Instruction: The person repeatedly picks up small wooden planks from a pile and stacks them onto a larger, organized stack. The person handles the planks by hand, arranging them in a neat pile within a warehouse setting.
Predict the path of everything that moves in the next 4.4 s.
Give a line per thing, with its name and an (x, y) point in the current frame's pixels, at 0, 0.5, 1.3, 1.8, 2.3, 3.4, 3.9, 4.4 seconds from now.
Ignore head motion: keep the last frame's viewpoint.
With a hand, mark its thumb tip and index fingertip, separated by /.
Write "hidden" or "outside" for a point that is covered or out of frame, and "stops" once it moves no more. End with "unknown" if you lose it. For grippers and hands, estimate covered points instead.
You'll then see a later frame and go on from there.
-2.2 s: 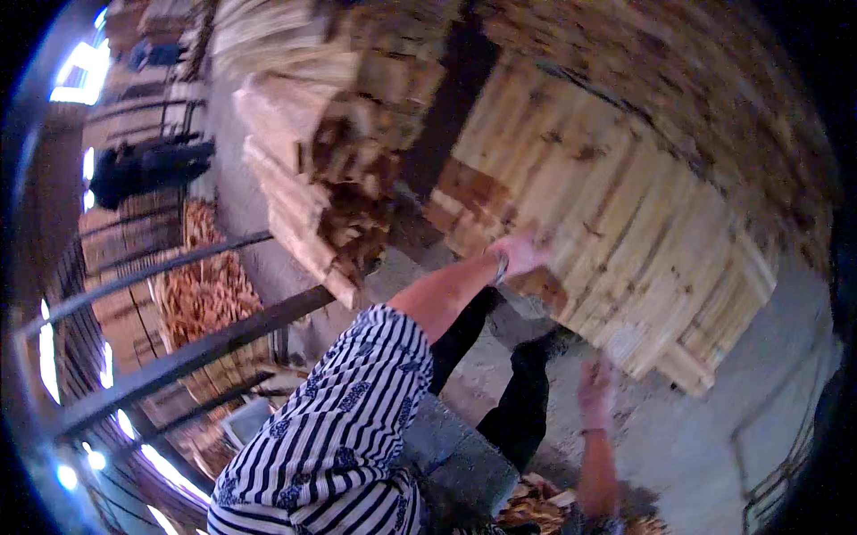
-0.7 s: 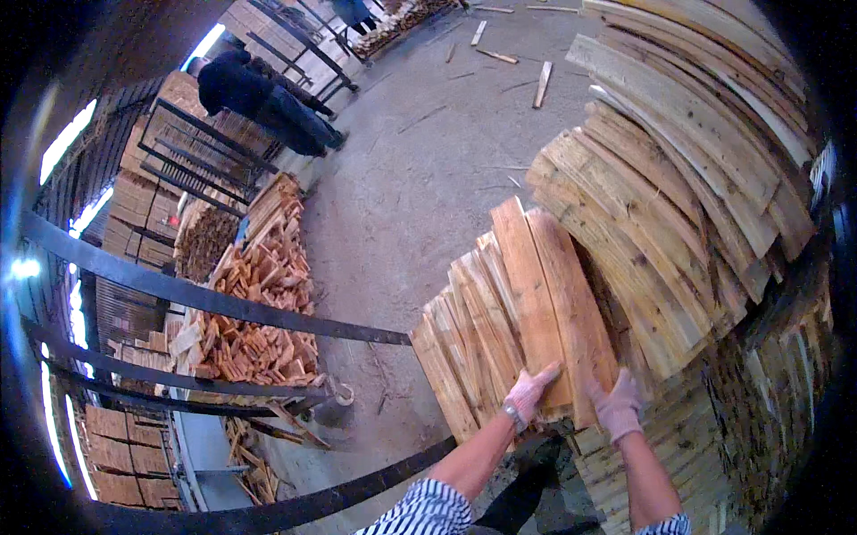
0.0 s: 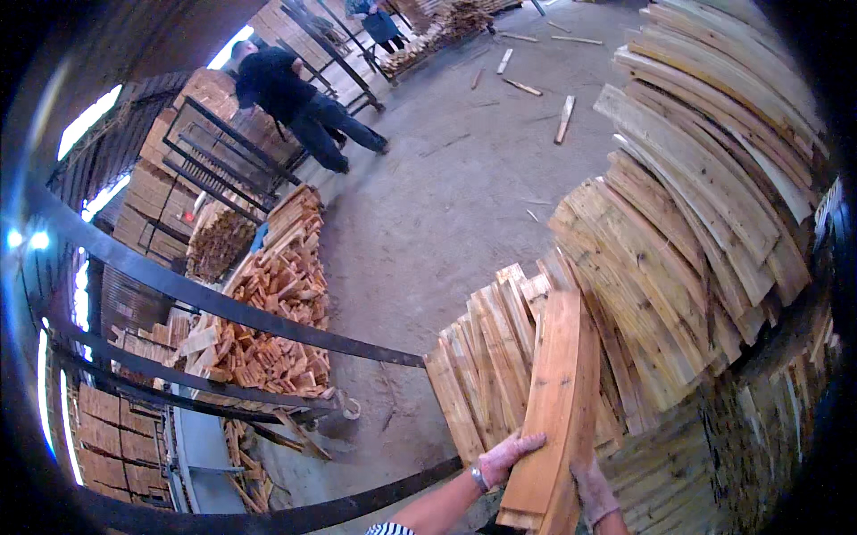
bundle of reddish wooden planks: (548, 408) (552, 465) outside outside (605, 506) (583, 458) stops
bundle of tan wooden planks: (580, 417) (593, 480) outside outside outside outside outside outside
left hand: (544, 437)/(551, 432) (535, 516)/(547, 515) outside outside outside/(634, 522) (605, 496)/(610, 467) (607, 506)/(604, 483) (603, 502)/(626, 481)
right hand: (576, 460)/(575, 449) (589, 501)/(580, 489) outside outside outside outside outside outside

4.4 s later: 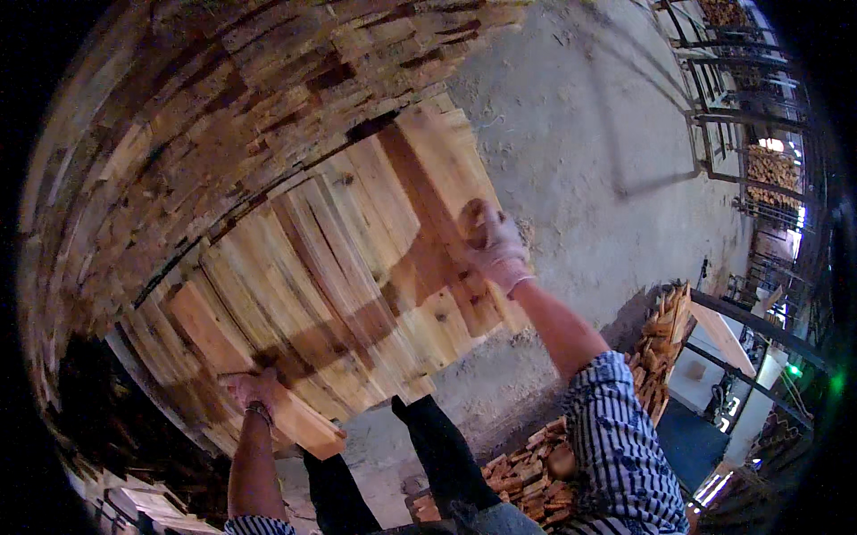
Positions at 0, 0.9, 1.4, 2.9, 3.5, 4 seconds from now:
bundle of reddish wooden planks: (252, 372) (253, 362) (270, 450) (312, 459) (252, 441) (267, 367)
bundle of tan wooden planks: (462, 214) (358, 293) (481, 385) (533, 330) (538, 323) (448, 256)
left hand: (273, 382)/(242, 358) (264, 363)/(223, 369) (263, 446)/(256, 430) (292, 466)/(292, 452) (289, 469)/(249, 441) (270, 380)/(247, 345)
right hand: (469, 243)/(486, 202) (358, 320)/(390, 271) (472, 379)/(473, 373) (527, 324)/(536, 318) (517, 307)/(526, 291) (468, 299)/(473, 250)

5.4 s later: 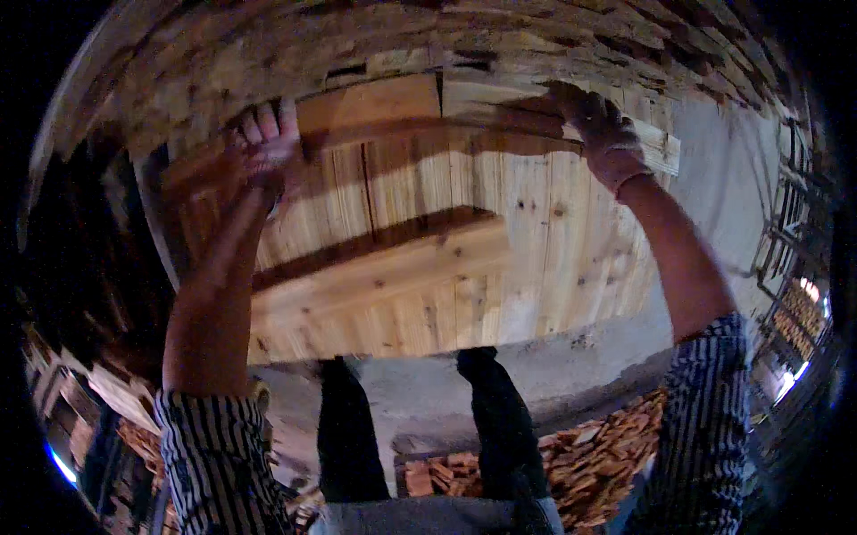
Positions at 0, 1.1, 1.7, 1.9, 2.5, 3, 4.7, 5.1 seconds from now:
bundle of reddish wooden planks: (375, 277) (332, 311) (320, 358) (330, 359) (321, 373) outside stops
bundle of tan wooden planks: (569, 118) (543, 196) (524, 202) (566, 273) (573, 279) (576, 268) stops
single reddish wooden plank: (301, 127) (360, 78) stops
left hand: (286, 117)/(287, 101) (363, 271)/(360, 239) (343, 329)/(350, 297) (335, 327)/(337, 301) (345, 327)/(347, 295) (338, 436)/(305, 410) (184, 397)/(168, 382) (142, 403)/(157, 391)
right hand: (576, 142)/(568, 100) (578, 270)/(594, 212) (556, 269)/(563, 226) (591, 315)/(603, 263) (591, 306)/(588, 265) (406, 426)/(411, 380) (180, 401)/(169, 357) (169, 398)/(164, 352)

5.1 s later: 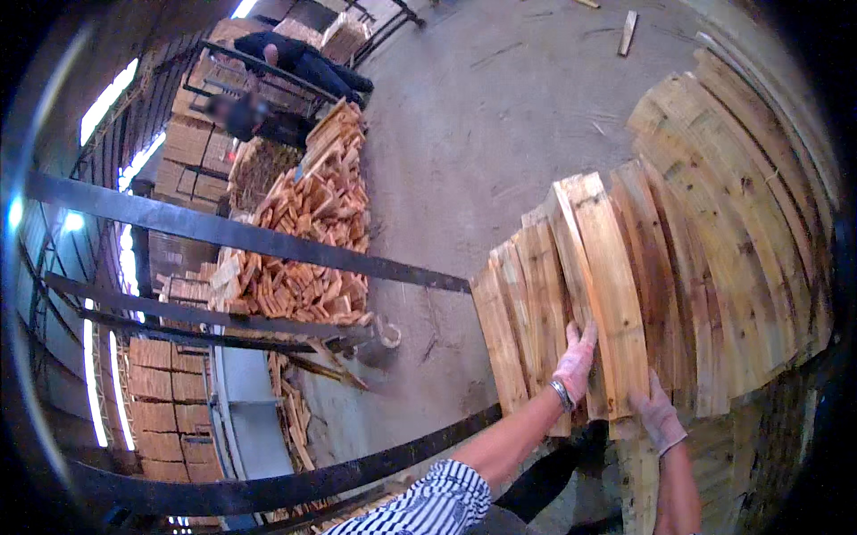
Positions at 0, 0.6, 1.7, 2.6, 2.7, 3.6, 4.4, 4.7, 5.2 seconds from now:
bundle of pale knotty planks: (583, 297) (578, 307) (559, 424) outside outside outside (691, 504) (690, 500) (694, 459)
bundle of golden knotty planks: (613, 294) (613, 305) (608, 435) outside outside outside outside (690, 522) (688, 528)
left hand: (600, 334)/(583, 325) (587, 340)/(555, 337) (562, 457)/(561, 426) outside outside outside (665, 512)/(681, 485) (659, 515)/(670, 491) (663, 481)/(667, 459)
right hand: (629, 397)/(648, 371) (605, 401)/(623, 377) (624, 471)/(606, 450) outside outside outside outside (670, 534)/outside outside

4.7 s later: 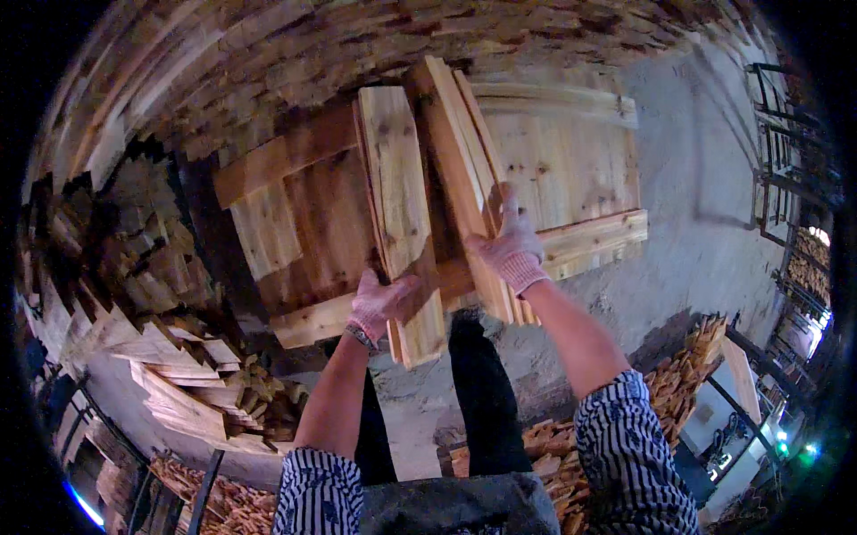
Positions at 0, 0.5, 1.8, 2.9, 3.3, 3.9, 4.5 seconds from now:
bundle of pale knotty planks: (400, 225) (339, 227) (250, 257) (248, 250) stops
bundle of golden knotty planks: (471, 194) (502, 180) (509, 180) (509, 180) (505, 172) (522, 176) (527, 176)
left hand: (412, 283)/(391, 256) (368, 275)/(347, 264) (286, 270)/(246, 270) (264, 268)/(248, 258) (304, 270)/(266, 265) (301, 278)/(272, 278) (302, 273)/(275, 275)
right hand: (477, 238)/(515, 187) (514, 226)/(536, 182) (344, 238)/(383, 193) (370, 236)/(405, 180) (487, 214)/(517, 158) (425, 229)/(463, 178) (523, 210)/(561, 167)

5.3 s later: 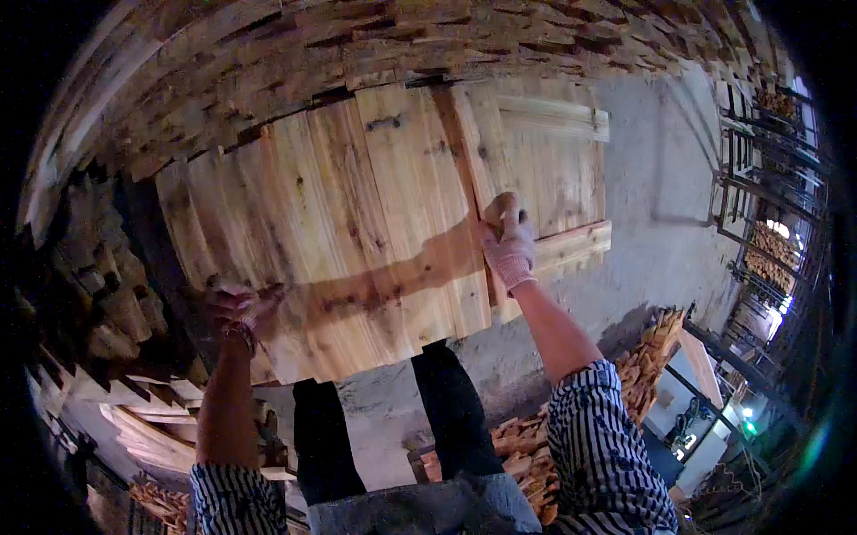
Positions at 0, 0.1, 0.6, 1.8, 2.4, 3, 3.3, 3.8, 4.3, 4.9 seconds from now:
bundle of golden knotty planks: (495, 201) (506, 211) (481, 211) stops
bundle of light orange planks: hidden hidden hidden (203, 467) (210, 470) (247, 463) (262, 462) (289, 500) outside (452, 465)
left hand: (269, 293)/(247, 302) (270, 295)/(249, 306) (294, 299)/(263, 294) (196, 467)/(210, 458) (214, 473)/(218, 464) (270, 469)/(270, 457) (258, 482)/(260, 467) (313, 520)/(327, 500) outside/(377, 520) (396, 445)/(400, 422)
right hand: (485, 235)/(517, 198) (490, 235)/(521, 204) (487, 226)/(493, 197) (236, 466)/(243, 430) (263, 488)/(253, 452) (293, 432)/(295, 417) (297, 439)/(299, 438) (290, 525)/(297, 493) outside/(280, 510) (464, 432)/(430, 416)

